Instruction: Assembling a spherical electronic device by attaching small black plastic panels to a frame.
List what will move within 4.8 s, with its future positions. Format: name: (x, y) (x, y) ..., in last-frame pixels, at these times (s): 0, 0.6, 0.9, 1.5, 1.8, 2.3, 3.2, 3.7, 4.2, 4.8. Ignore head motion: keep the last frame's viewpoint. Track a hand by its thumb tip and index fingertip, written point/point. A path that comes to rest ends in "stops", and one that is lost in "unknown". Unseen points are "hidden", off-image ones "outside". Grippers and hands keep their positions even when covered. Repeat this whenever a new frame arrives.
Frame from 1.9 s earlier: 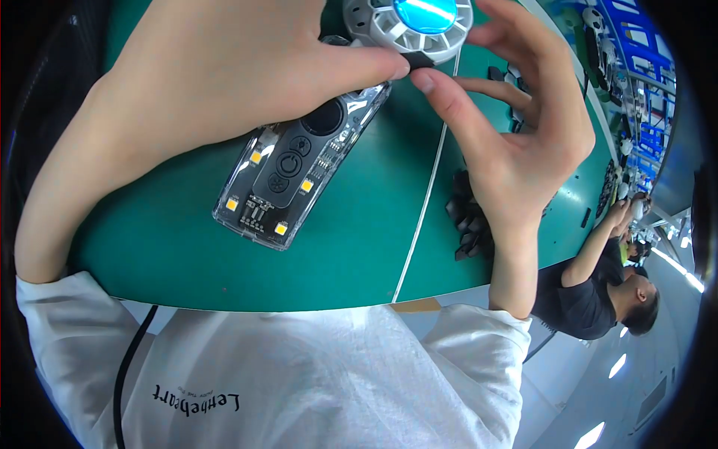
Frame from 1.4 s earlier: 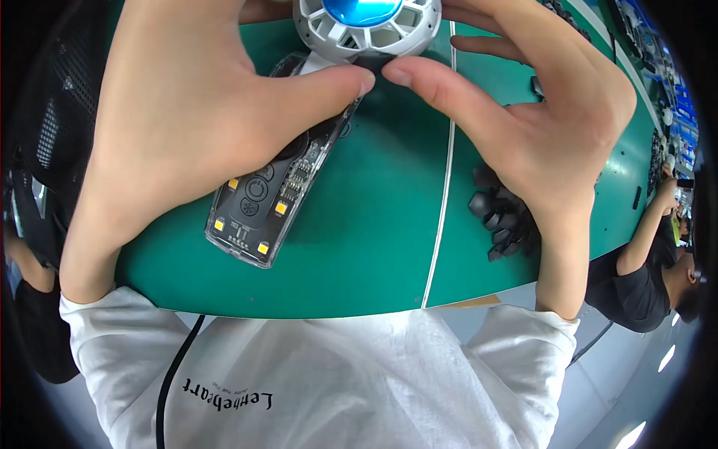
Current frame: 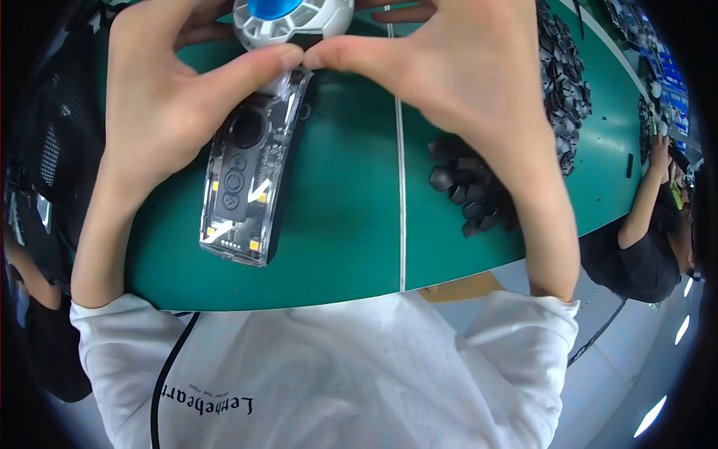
soccer-ball fan with clear handle: (273, 84) (268, 86) (241, 78) (290, 109) (299, 101) (374, 62) (386, 40) (380, 46) (321, 55) (317, 83)
black pentagon panel: (305, 43) (306, 52) (272, 57) (290, 55) (301, 55) (324, 54) hidden hidden hidden hidden
black pentagon panel: hidden hidden hidden hidden (454, 138) (373, 97) (389, 85) (358, 67) (289, 75) (265, 84)
left hand: (271, 81)/outside (272, 60)/outside (242, 80)/(255, 7) (240, 115)/(247, 47) (225, 130)/(219, 77) (340, 102)/(330, 45) (376, 123)/(395, 40) (297, 92)/(317, 10) (449, 157)/(488, 28) (319, 133)/(368, 19)
right hand: (344, 60)/(341, 3) (379, 50)/(400, 3) (458, 96)/(457, 68) (471, 105)/(463, 94) (447, 149)/(447, 143) (395, 109)/(382, 85) (375, 95)/(406, 13) (380, 98)/(394, 31) (493, 91)/(480, 60) (468, 125)/(471, 83)

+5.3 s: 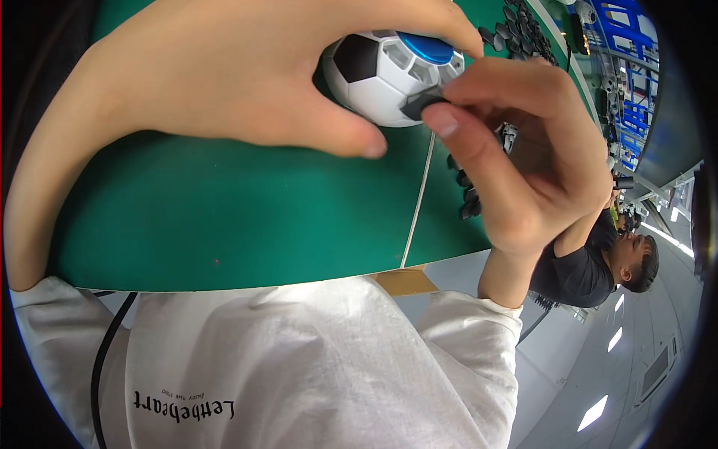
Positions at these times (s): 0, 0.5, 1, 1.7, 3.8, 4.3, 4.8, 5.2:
soccer-ball fan with clear handle: (390, 74) (372, 85) (353, 72) (345, 54) (282, 21) (401, 38) (383, 30) (304, 12)
black pentagon panel: (356, 57) (317, 85) hidden hidden hidden hidden hidden hidden
black pentagon panel: (423, 103) (390, 125) (359, 129) (337, 92) hidden hidden (309, 5) (261, 6)
black pentagon panel: hidden hidden hidden hidden (338, 67) (406, 119) (425, 120) (316, 47)
left hand: (367, 124)/(449, 55) (340, 138)/(404, 74) (330, 160)/(414, 35) (297, 142)/(368, 59) (137, 54)/(149, 26) (209, 18)/outside outside outside
right hand: (422, 133)/(448, 91) (398, 167)/(408, 87) (381, 128)/(378, 88) (408, 61)/(418, 40) (430, 106)/(417, 86) (409, 122)/(407, 109) (429, 122)/(437, 111) (336, 70)/(336, 44)

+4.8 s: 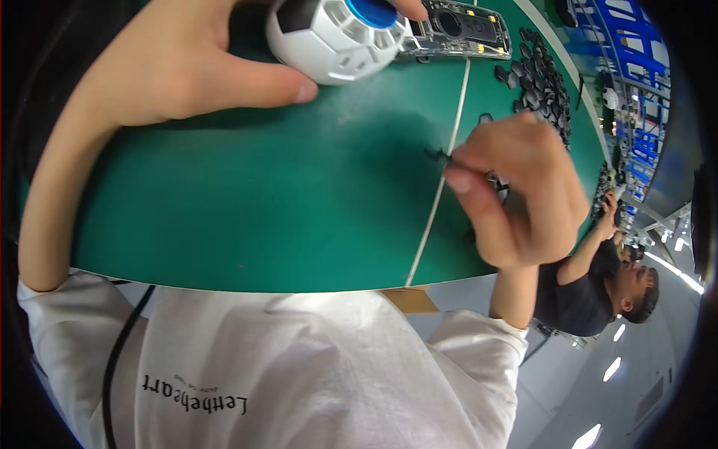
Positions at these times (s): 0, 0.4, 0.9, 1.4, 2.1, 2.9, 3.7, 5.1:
soccer-ball fan with clear handle: (376, 36) (304, 34) (274, 54) (222, 110) (283, 57) (312, 71) (295, 56) (301, 49)
black pentagon panel: (297, 13) (254, 29) (229, 51) (172, 117) hidden hidden hidden hidden
black pentagon panel: (441, 157) (325, 82) (298, 97) (248, 139) (174, 55) (262, 51) (269, 49) hidden
black pentagon panel: hidden hidden hidden hidden hidden hidden (308, 84) (287, 60)
left hand: outside outside outside (247, 48)/outside (260, 82)/(271, 30) (268, 68)/outside (285, 91)/(326, 13) (294, 93)/(290, 32)
right hand: (444, 158)/(455, 152) (351, 111)/(354, 87) (328, 84)/(360, 66) (275, 149)/(304, 119) (463, 118)/(463, 105) (398, 141)/(400, 117) (337, 83)/(323, 87) (320, 54)/(328, 37)

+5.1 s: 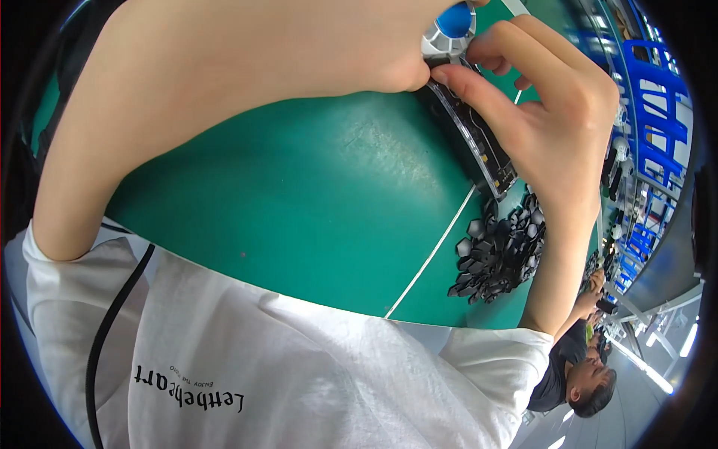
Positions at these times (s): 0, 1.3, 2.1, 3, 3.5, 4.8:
soccer-ball fan with clear handle: (454, 62) (575, 40) hidden hidden hidden hidden
soccer-ball fan with clear handle: hidden hidden outside (549, 193) (377, 103) (393, 111)
left hand: (434, 92)/(449, 43) (345, 62)/(393, 50) outside (394, 123)/(468, 45) (414, 126)/(477, 37) (447, 74)/(463, 32)
right hand: (464, 77)/(484, 66) (572, 55)/(571, 47) (418, 0)/outside (568, 113)/(572, 114) (477, 107)/(481, 95) (452, 91)/(492, 46)

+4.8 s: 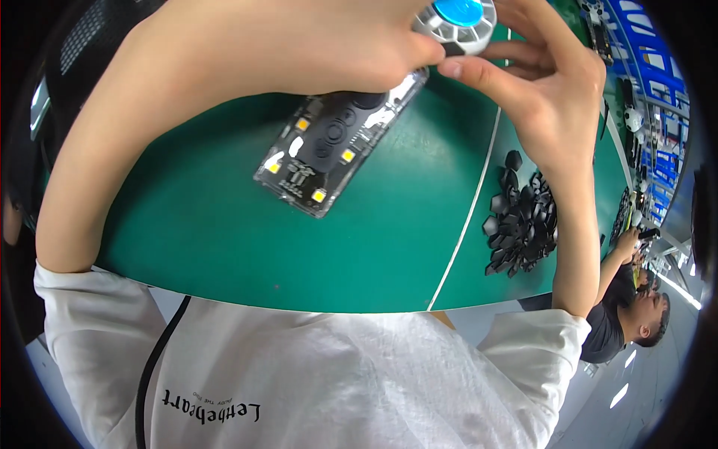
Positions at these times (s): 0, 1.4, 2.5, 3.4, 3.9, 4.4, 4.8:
soccer-ball fan with clear handle: (387, 95) (590, 191) (652, 206) (614, 219) (547, 177) (575, 187) (567, 188)
black pentagon panel: hidden (531, 202) (531, 170) (485, 157) (493, 159) (507, 164) (505, 165)
black pentagon panel: hidden hidden hidden hidden (563, 180) (565, 224) (546, 206)
left hand: (432, 51)/(435, 8) (407, 122)/(477, 89) (504, 165)/(525, 114) (464, 155)/(521, 121) (509, 247)/(572, 200) (500, 214)/(564, 162) (520, 216)/(566, 165)
right hand: (442, 66)/(466, 13) (536, 211)/(549, 215) (541, 192)/(573, 171) (571, 196)/(574, 180) (551, 194)/(565, 175) (550, 238)/(576, 226) (542, 214)/(563, 209)

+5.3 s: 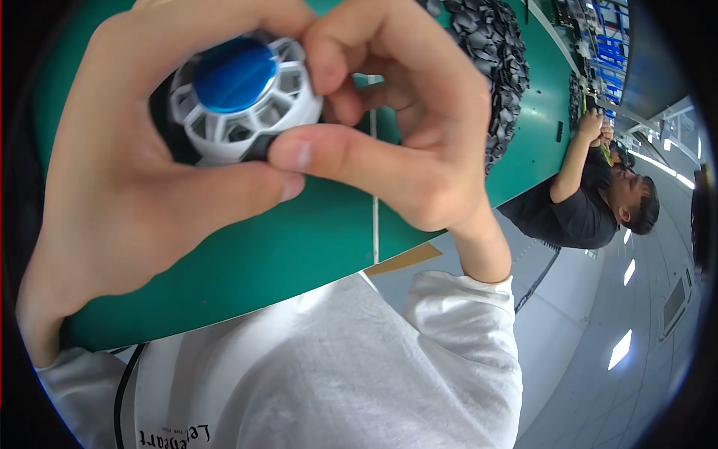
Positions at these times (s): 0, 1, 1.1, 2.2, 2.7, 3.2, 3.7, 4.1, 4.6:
soccer-ball fan with clear handle: (245, 99) (210, 52) (216, 52) (150, 87) (223, 64) (241, 49) (234, 52) (204, 61) (235, 26)
black pentagon panel: (261, 147) hidden hidden hidden hidden hidden hidden hidden (187, 12)
black pentagon panel: hidden hidden hidden (352, 164) (318, 166) (345, 130) (346, 123) (217, 87) (252, 66)
left hand: (274, 184)/(328, 47) (150, 142)/(191, 43) (147, 139)/(187, 40) (149, 136)/(149, 41) (195, 143)/(241, 30) (177, 120)/(201, 18) (175, 127)/(194, 29) (198, 128)/(258, 9) (240, 80)/outside
right hand: (292, 145)/(319, 106) (468, 95)/(466, 82) (467, 100)/(466, 87) (377, 159)/(372, 149) (363, 170)/(343, 165) (377, 140)/(366, 124) (374, 145)/(366, 130) (264, 86)/(244, 81) (296, 77)/(299, 31)

